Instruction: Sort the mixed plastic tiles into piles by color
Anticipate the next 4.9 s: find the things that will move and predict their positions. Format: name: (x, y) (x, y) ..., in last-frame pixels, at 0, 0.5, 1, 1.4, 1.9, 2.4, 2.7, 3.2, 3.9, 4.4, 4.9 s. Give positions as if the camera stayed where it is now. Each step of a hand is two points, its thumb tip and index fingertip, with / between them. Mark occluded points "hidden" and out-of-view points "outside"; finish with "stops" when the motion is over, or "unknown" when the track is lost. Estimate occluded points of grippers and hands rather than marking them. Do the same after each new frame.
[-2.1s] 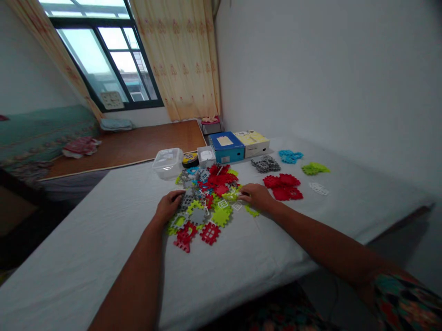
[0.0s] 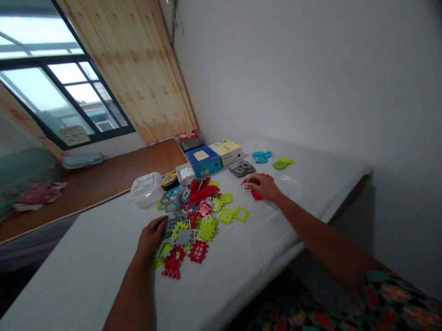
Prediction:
small white lattice tile: (216, 204) (216, 204) (214, 208) (222, 195) (282, 174) hidden hidden hidden hidden hidden hidden
lime green open frame tile: (241, 214) (241, 214) (241, 214) (241, 214) (241, 214) (244, 214) (247, 208) (288, 165) (297, 168) (297, 168) hidden
lime green window tile: (226, 199) (226, 199) (226, 199) (226, 199) (226, 199) (226, 199) (226, 199) (226, 199) (225, 199) (244, 175) (288, 167)
right hand: (249, 186)/(250, 186) (262, 184)/(260, 184) (215, 212)/(213, 206) (227, 200)/(226, 199) (279, 175)/(277, 173) (246, 221)/(236, 209) (246, 209)/(244, 209) (289, 161)/(289, 161) (230, 207)/(227, 201) (251, 179)/(246, 171) (290, 171)/(291, 168)

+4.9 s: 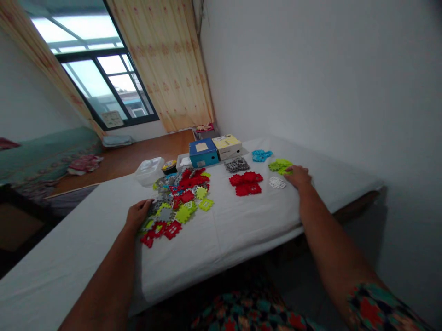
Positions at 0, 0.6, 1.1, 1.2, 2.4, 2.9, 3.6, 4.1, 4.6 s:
lime green cutout tile: (206, 205) (206, 204) (268, 154) (292, 165) hidden hidden hidden hidden hidden
solid lime green toothed tile: (185, 213) (185, 213) (185, 213) (185, 213) (185, 213) (211, 192) (299, 163) (287, 167) hidden
right hand: (286, 175)/(288, 171) (207, 211)/(209, 201) (265, 160)/(267, 157) (288, 163)/(291, 160) (194, 217)/(182, 208) (208, 195)/(209, 190) (295, 163)/(301, 163) (282, 165)/(283, 162) (218, 199)/(216, 194)

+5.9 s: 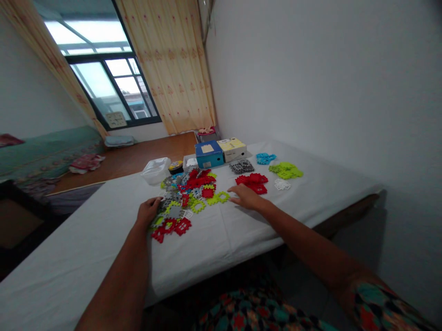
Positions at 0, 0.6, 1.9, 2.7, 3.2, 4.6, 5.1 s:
lime green frame tile: (222, 197) (235, 187) hidden hidden hidden hidden hidden
solid red toothed tile: (208, 193) (208, 193) (209, 193) (251, 180) hidden hidden hidden
right hand: (231, 199)/(229, 193) (237, 192)/(235, 184) (210, 198)/(207, 193) (243, 174)/(245, 175) (212, 207)/(213, 199) (232, 182)/(231, 179) (223, 196)/(223, 196)

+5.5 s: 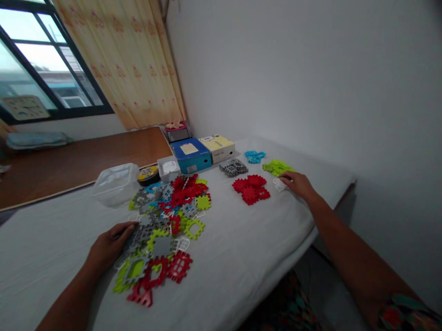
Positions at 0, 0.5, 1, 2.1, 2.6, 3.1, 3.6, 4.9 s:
solid lime green toothed tile: (202, 202) (202, 202) (202, 202) (205, 204) (232, 171) hidden hidden hidden
red cutout tile: hidden hidden hidden hidden hidden hidden (196, 191) (206, 184)
right hand: (281, 178)/(278, 177) (277, 190)/(274, 185) (232, 194)/(226, 189) (208, 211)/(203, 202) (237, 170)/(237, 166) (271, 160)/(275, 156) (201, 198)/(192, 189) (209, 182)/(206, 179)

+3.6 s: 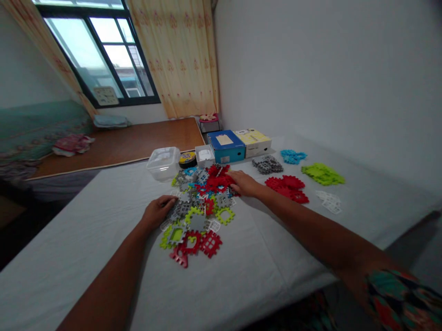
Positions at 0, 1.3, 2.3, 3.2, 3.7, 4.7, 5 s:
red cutout tile: (229, 180) (239, 175) hidden hidden hidden hidden hidden
red window tile: hidden hidden (237, 187) (305, 180) hidden hidden hidden
red toothed tile: (233, 191) (233, 191) (233, 191) (233, 191) (233, 191) (256, 177) (290, 177)
right hand: (232, 187)/(225, 178) (243, 173)/(240, 170) (239, 190)/(234, 184) (304, 175)/(306, 174) (291, 177)/(289, 176) (254, 187)/(248, 170) (283, 184)/(279, 171)

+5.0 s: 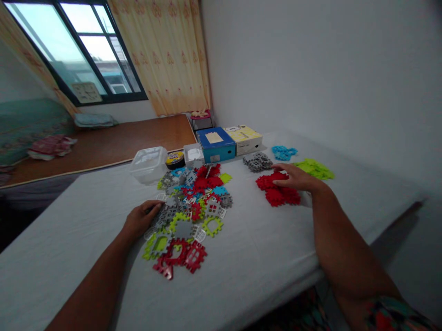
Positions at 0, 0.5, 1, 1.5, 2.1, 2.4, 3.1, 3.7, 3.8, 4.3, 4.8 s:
gray toothed tile: (226, 200) (227, 199) (237, 194) (261, 158) hidden hidden hidden hidden hidden hidden hidden
gray tile with red center: hidden hidden hidden hidden hidden (218, 178) (239, 170) (255, 163) stops
red toothed tile: hidden hidden hidden hidden hidden hidden hidden (219, 179) (226, 172) (267, 159) (262, 154)
right hand: (273, 183)/(269, 169) (233, 202)/(225, 191) (237, 203)/(235, 194) (259, 158)/(263, 156) (219, 185)/(213, 176) (218, 188)/(216, 177) (241, 169)/(240, 164) (217, 187)/(217, 175) (223, 177)/(224, 167) (265, 163)/(266, 154) (262, 159)/(260, 147)

